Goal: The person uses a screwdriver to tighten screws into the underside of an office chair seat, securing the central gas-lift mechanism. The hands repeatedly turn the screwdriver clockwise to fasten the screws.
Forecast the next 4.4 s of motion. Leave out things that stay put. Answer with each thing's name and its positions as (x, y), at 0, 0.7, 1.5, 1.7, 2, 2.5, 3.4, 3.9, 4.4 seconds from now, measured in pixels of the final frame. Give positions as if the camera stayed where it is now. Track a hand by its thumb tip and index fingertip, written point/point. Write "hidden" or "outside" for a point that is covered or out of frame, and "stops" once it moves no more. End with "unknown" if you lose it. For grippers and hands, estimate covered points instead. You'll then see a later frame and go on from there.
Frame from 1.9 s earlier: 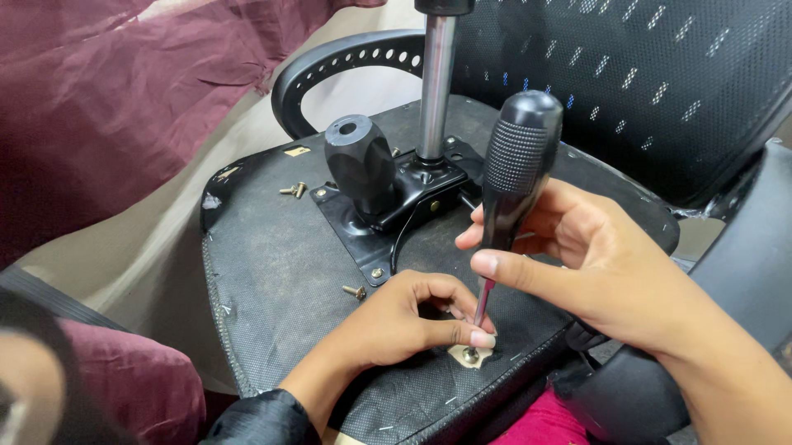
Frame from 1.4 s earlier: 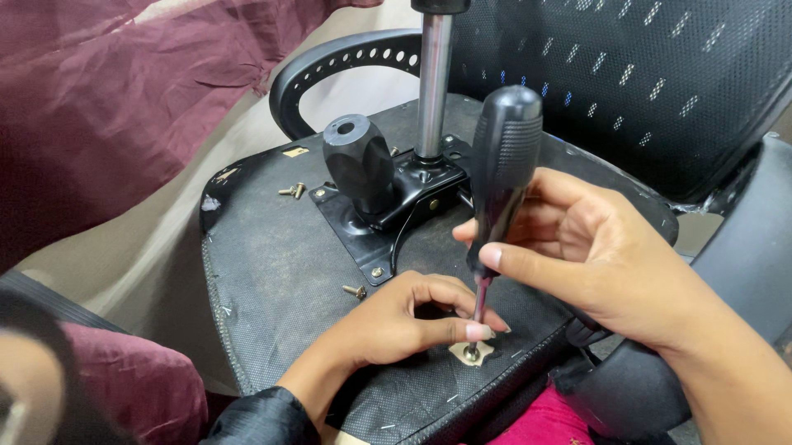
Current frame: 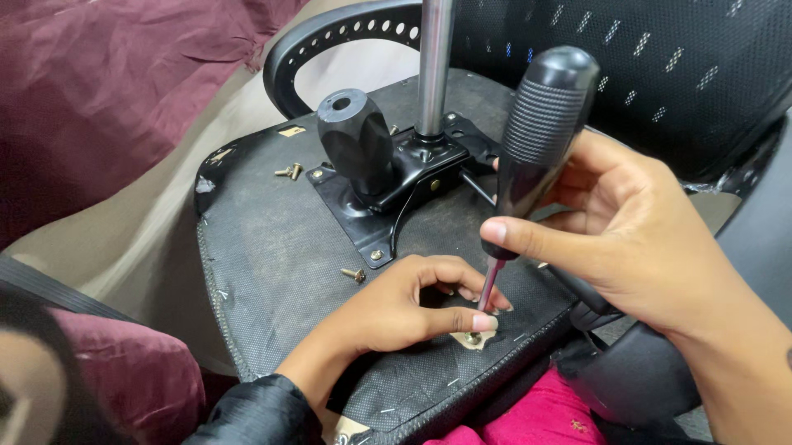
black-handled screwdriver: (525, 183) (513, 185) (525, 184) (523, 179) (526, 179) (525, 177) (512, 177) (511, 177) (508, 182)
left hand: (485, 328)/(500, 306) (489, 330)/(480, 319) (484, 318)/(498, 312) (483, 317)/(490, 310) (490, 322)/(485, 313) (492, 326)/(492, 311) (494, 329)/(478, 314) (482, 317)/(495, 307) (486, 324)/(479, 311)
right hand: (501, 235)/(500, 167) (487, 244)/(484, 188) (507, 226)/(498, 179) (521, 219)/(510, 153) (513, 226)/(501, 158) (502, 233)/(505, 166) (505, 225)/(495, 184) (499, 235)/(491, 183) (506, 227)/(490, 178)

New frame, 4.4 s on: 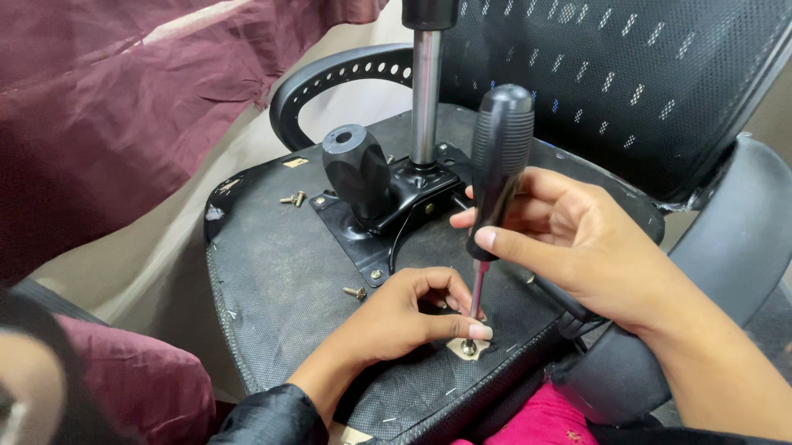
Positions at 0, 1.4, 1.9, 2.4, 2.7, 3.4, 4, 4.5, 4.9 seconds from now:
right hand: (491, 240)/(477, 198) (476, 256)/(471, 216) (486, 249)/(469, 199) (481, 250)/(475, 212) (485, 247)/(485, 211) (485, 242)/(481, 208) (484, 247)/(474, 202) (479, 251)/(474, 212) (489, 253)/(472, 209)

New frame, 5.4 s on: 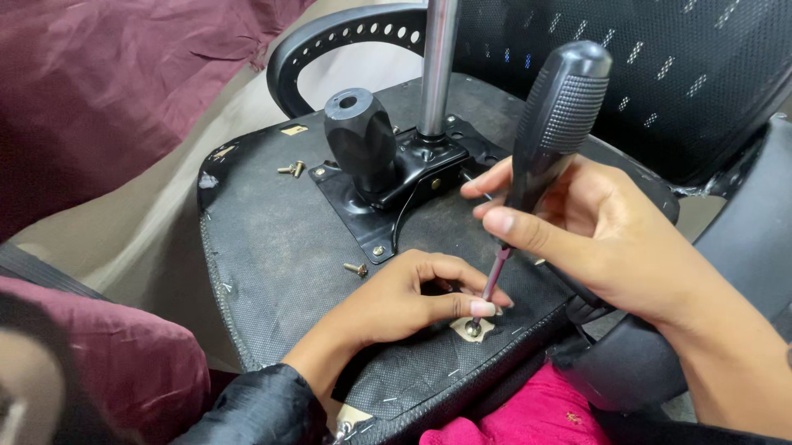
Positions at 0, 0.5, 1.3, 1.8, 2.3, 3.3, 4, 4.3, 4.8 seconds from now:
black-handled screwdriver: (533, 176) (501, 179) (506, 177) (504, 178) (497, 173) (526, 181) (524, 172) (532, 176) (526, 170)
left hand: (487, 311)/(502, 303) (486, 318)/(474, 309) (491, 323)/(468, 307) (482, 317)/(498, 304) (485, 313)/(494, 306) (488, 326)/(473, 310) (485, 313)/(499, 305) (485, 314)/(491, 308) (492, 321)/(475, 306)
right hand: (503, 226)/(487, 195) (506, 224)/(478, 180) (493, 238)/(485, 201) (494, 241)/(493, 214) (484, 245)/(482, 207) (490, 248)/(491, 208) (512, 231)/(488, 178) (490, 239)/(487, 201) (506, 226)/(491, 176)

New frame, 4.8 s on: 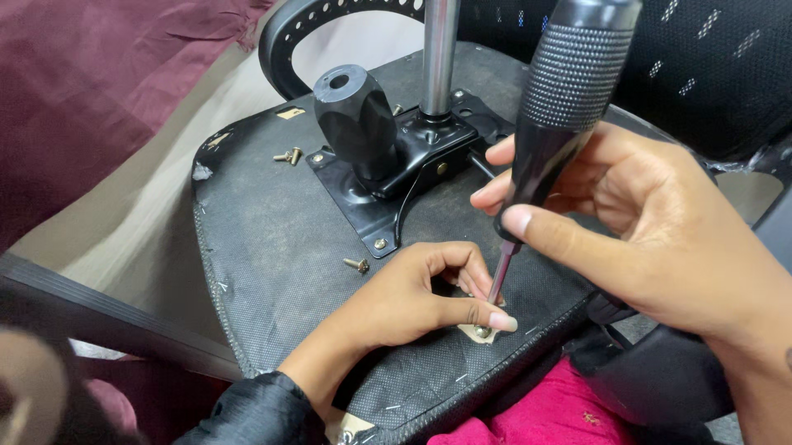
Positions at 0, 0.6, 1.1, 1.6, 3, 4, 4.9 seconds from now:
black-handled screwdriver: (543, 155) (540, 154) (541, 156) (553, 155) (524, 150) (535, 159) (544, 156)
left hand: (503, 324)/(484, 306) (496, 311)/(509, 306) (502, 320)/(493, 308) (498, 313)/(513, 298) (496, 308)/(513, 297) (499, 317)/(480, 305) (500, 311)/(516, 304)
right hand: (519, 224)/(501, 164) (516, 219)/(513, 161) (504, 237)/(497, 186) (541, 226)/(502, 156) (524, 229)/(513, 156) (523, 231)/(502, 183) (512, 229)/(515, 156)

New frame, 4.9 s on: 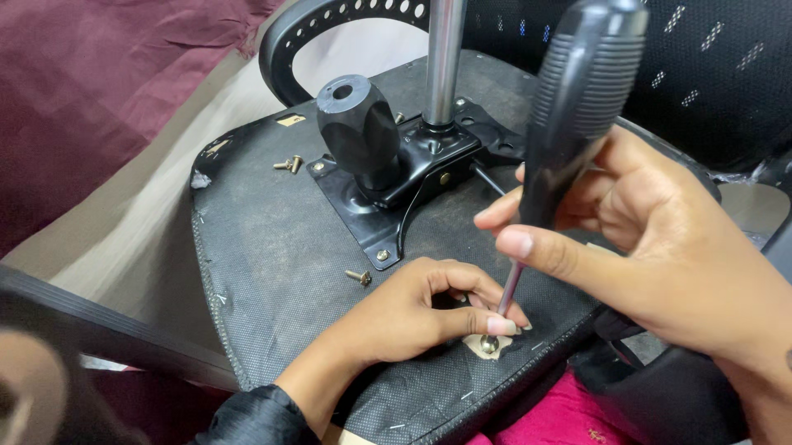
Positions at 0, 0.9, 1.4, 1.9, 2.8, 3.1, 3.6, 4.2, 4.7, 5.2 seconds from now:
black-handled screwdriver: (552, 171) (546, 167) (553, 159) (554, 164) (564, 172) (541, 164) (550, 157) (534, 166) (571, 174) (578, 168)
left hand: (506, 327)/(522, 320) (515, 338)/(493, 321) (508, 324)/(527, 313) (504, 326)/(515, 321) (507, 334)/(517, 324) (507, 339)/(496, 325) (504, 333)/(515, 316) (508, 327)/(491, 318) (509, 336)/(506, 319) (509, 332)/(527, 325)
right hand: (521, 247)/(523, 171) (513, 245)/(513, 176) (537, 219)/(524, 126) (514, 247)/(513, 169) (514, 245)/(510, 204) (512, 254)/(503, 182) (545, 238)/(516, 162) (527, 231)/(509, 173) (522, 233)/(525, 183) (557, 216)/(539, 129)

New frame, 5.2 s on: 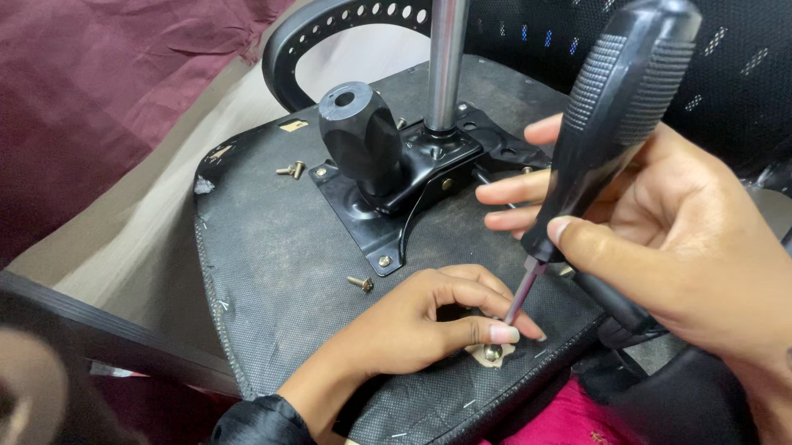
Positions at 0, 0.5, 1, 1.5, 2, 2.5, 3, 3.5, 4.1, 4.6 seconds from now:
black-handled screwdriver: (580, 176) (563, 170) (543, 173) (544, 176) (549, 172) (543, 177) (560, 185) (546, 179) (532, 179) (528, 183)
left hand: (511, 340)/(530, 333) (507, 340)/(514, 331) (514, 348)/(497, 333) (515, 349)/(489, 331) (507, 330)/(513, 327) (508, 338)/(503, 329) (520, 348)/(490, 330) (512, 345)/(523, 333) (510, 342)/(513, 331) (512, 344)/(512, 330)
right hand: (559, 224)/(541, 137) (521, 247)/(505, 191) (529, 227)/(511, 175) (512, 259)/(507, 200) (522, 252)/(506, 188) (522, 258)/(513, 198) (540, 255)/(518, 194) (522, 250)/(507, 170) (523, 253)/(500, 183) (511, 267)/(510, 204)

